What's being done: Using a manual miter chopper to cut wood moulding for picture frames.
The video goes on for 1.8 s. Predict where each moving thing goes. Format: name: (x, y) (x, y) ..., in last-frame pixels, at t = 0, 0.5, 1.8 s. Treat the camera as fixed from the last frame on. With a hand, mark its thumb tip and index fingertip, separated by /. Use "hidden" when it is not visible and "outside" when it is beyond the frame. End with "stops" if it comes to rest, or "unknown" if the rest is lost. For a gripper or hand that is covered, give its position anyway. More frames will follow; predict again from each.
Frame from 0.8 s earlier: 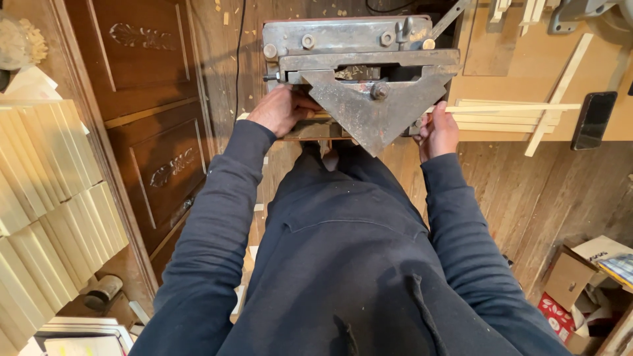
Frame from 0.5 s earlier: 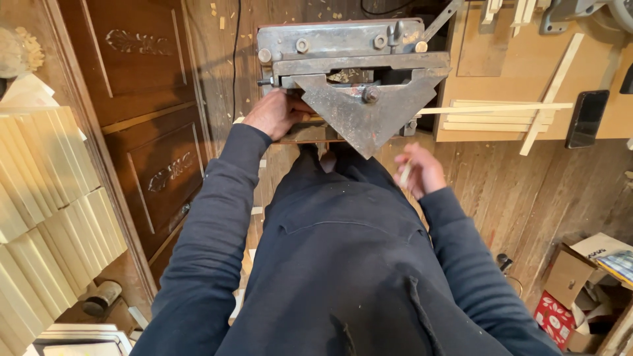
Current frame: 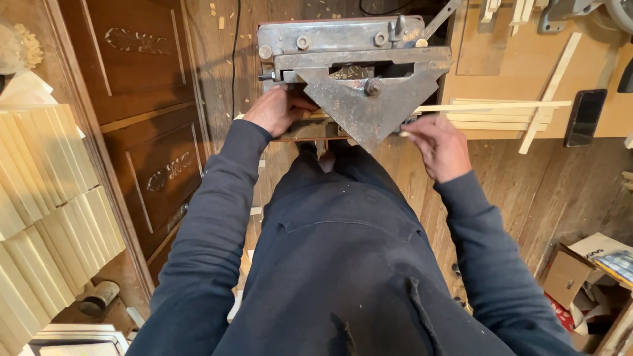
right hand: (409, 135)/(405, 128) (383, 110)/(385, 94) (387, 118)/(383, 109)

